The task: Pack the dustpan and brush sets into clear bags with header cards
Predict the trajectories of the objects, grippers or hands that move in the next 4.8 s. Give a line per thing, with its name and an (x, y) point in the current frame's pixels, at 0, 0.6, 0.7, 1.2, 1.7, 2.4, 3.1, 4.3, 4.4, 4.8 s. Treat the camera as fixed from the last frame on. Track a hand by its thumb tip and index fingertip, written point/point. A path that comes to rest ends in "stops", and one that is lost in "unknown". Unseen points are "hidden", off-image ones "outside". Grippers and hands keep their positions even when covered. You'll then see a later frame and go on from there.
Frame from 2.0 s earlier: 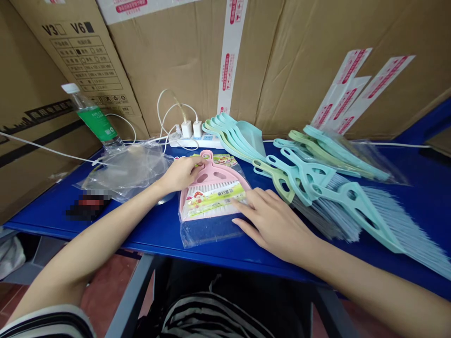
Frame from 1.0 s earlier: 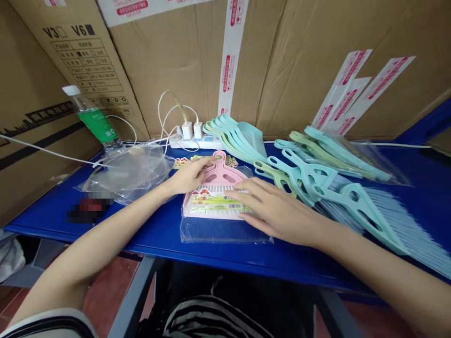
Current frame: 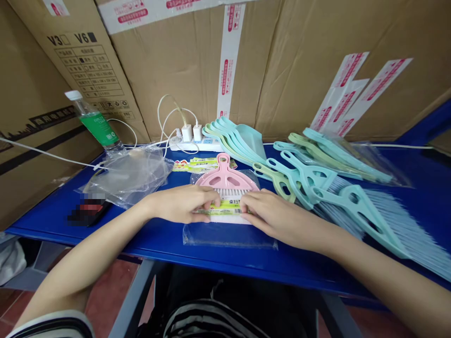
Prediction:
left hand: (207, 220)/(213, 215) (194, 218)/(198, 227) (191, 218)/(196, 226) (186, 220)/(191, 227) (189, 220)/(189, 229) (192, 228)/(192, 224) (197, 224)/(196, 233) (190, 211)/(201, 212) (190, 212)/(201, 211) (194, 213)/(203, 211)
right hand: (242, 211)/(249, 222) (247, 218)/(244, 229) (246, 217)/(244, 227) (248, 216)/(251, 233) (271, 223)/(256, 235) (269, 223)/(258, 237) (266, 234)/(264, 248) (271, 215)/(259, 213) (272, 215)/(258, 213) (227, 244)/(223, 221)

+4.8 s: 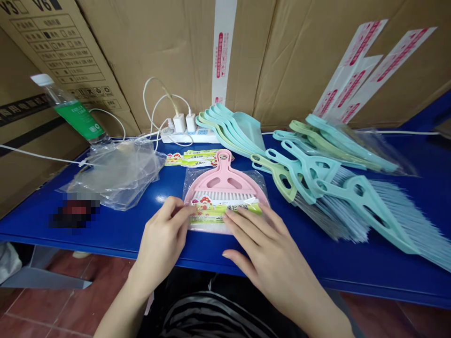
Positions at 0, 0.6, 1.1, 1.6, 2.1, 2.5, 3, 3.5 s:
left hand: (186, 212)/(197, 210) (216, 246)/(225, 222) (202, 237)/(212, 215) (192, 236)/(205, 216) (195, 239)/(205, 216) (214, 252)/(223, 222) (196, 239)/(212, 214) (193, 232)/(207, 215)
right hand: (222, 245)/(218, 219) (226, 255)/(222, 215) (246, 255)/(241, 215) (261, 246)/(248, 211) (255, 250)/(244, 215) (224, 277)/(223, 223) (251, 254)/(235, 219) (264, 241)/(245, 214)

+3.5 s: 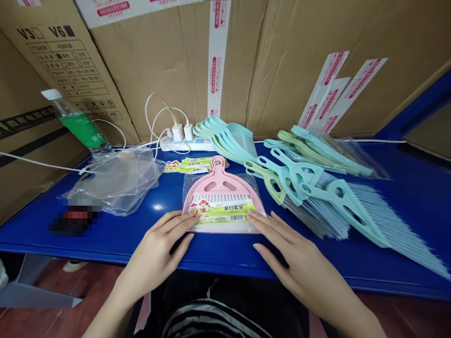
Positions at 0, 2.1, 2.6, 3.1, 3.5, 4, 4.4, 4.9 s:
pink dustpan and brush set in clear bag: (221, 199) hidden hidden hidden (362, 144) stops
teal hand brush: (360, 213) (360, 213) (360, 213) (360, 213) (364, 213) (365, 214) (322, 212) (271, 224)
left hand: (192, 234)/(205, 218) (204, 246)/(220, 235) (204, 248)/(220, 236) (205, 248)/(219, 238) (209, 243)/(226, 236) (226, 220)/(231, 218) (223, 208)/(232, 210) (217, 187)/(223, 194)

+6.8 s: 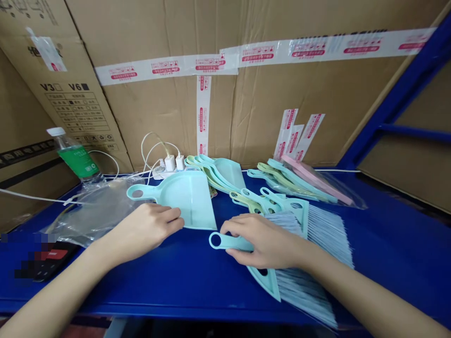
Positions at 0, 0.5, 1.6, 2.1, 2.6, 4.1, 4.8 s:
teal hand brush: (271, 263) (267, 254) (253, 254) (242, 255) (236, 255) (203, 253) (204, 253)
teal dustpan: (185, 198) (208, 239) (210, 250) (215, 259) stops
left hand: (179, 220)/(173, 233) (197, 268)/(181, 276) (183, 226)/(173, 235) (187, 227)/(190, 233) (181, 218)/(192, 225) (178, 230)/(174, 236) (180, 233)/(179, 241)
right hand: (229, 248)/(227, 246) (229, 237)/(223, 230) (227, 237)/(230, 240) (214, 241)/(215, 239) (207, 237)/(208, 237) (207, 289)/(192, 231) (208, 291)/(194, 232)

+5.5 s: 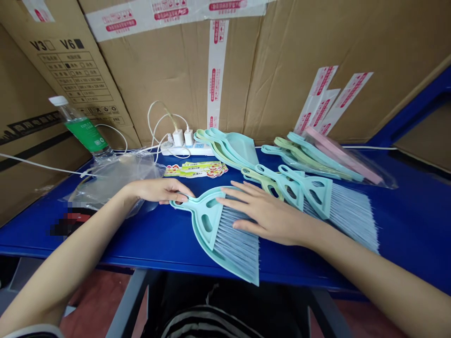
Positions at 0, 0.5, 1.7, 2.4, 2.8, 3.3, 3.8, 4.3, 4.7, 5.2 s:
teal hand brush: (215, 224) (219, 213) (213, 218) (213, 218) (213, 218) (213, 218) (213, 218) (213, 218) (213, 218) (215, 215)
yellow-green printed header card: hidden (202, 169) (201, 171) (234, 203) (226, 232) (221, 238) (229, 225) (233, 225) (237, 225) (237, 222)
left hand: (191, 202)/(194, 208) (197, 182)/(199, 180) (181, 179)/(186, 180) (203, 191)/(210, 195) (211, 205)/(217, 210) (215, 210)/(220, 215) (214, 223)/(225, 230) (223, 244)/(233, 246) (223, 237)/(232, 238) (201, 190)/(201, 191)
right hand: (228, 225)/(213, 203) (252, 194)/(238, 200) (247, 192)/(223, 194) (242, 186)/(225, 179) (231, 204)/(215, 189) (234, 200)/(221, 197) (245, 196)/(232, 192) (247, 197)/(235, 193) (251, 190)/(236, 188) (248, 186)/(232, 185)

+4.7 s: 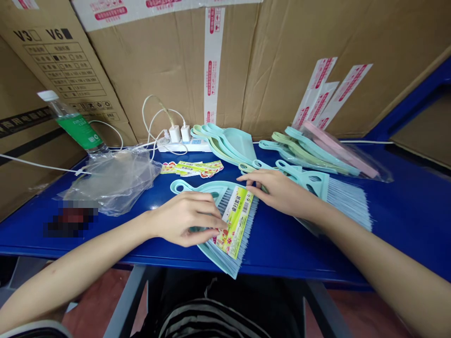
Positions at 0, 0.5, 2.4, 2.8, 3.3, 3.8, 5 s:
teal hand brush: (211, 214) (212, 211) (212, 208) (212, 208) (212, 208) (212, 209) (202, 208)
teal dustpan: (220, 224) (219, 220) (220, 214) (220, 214) (220, 214) (220, 215) (210, 216)
yellow-green printed header card: (234, 221) (234, 218) (237, 209) (235, 209) (234, 208) (235, 208) (224, 211)
clear plastic bag: (113, 179) (113, 179) (127, 186) (131, 195) (138, 197) (136, 202) (132, 200)
left hand: (220, 233)/(229, 234) (197, 187)/(198, 188) (154, 186)/(164, 181) (165, 191)/(164, 197) (164, 186)/(160, 195) (182, 199)/(162, 203) (173, 193)/(156, 197)
right hand: (248, 186)/(233, 184) (245, 181)/(229, 181) (235, 215)/(223, 193) (231, 218)/(221, 195) (238, 200)/(230, 184) (237, 197)/(229, 181) (225, 204)/(225, 168)

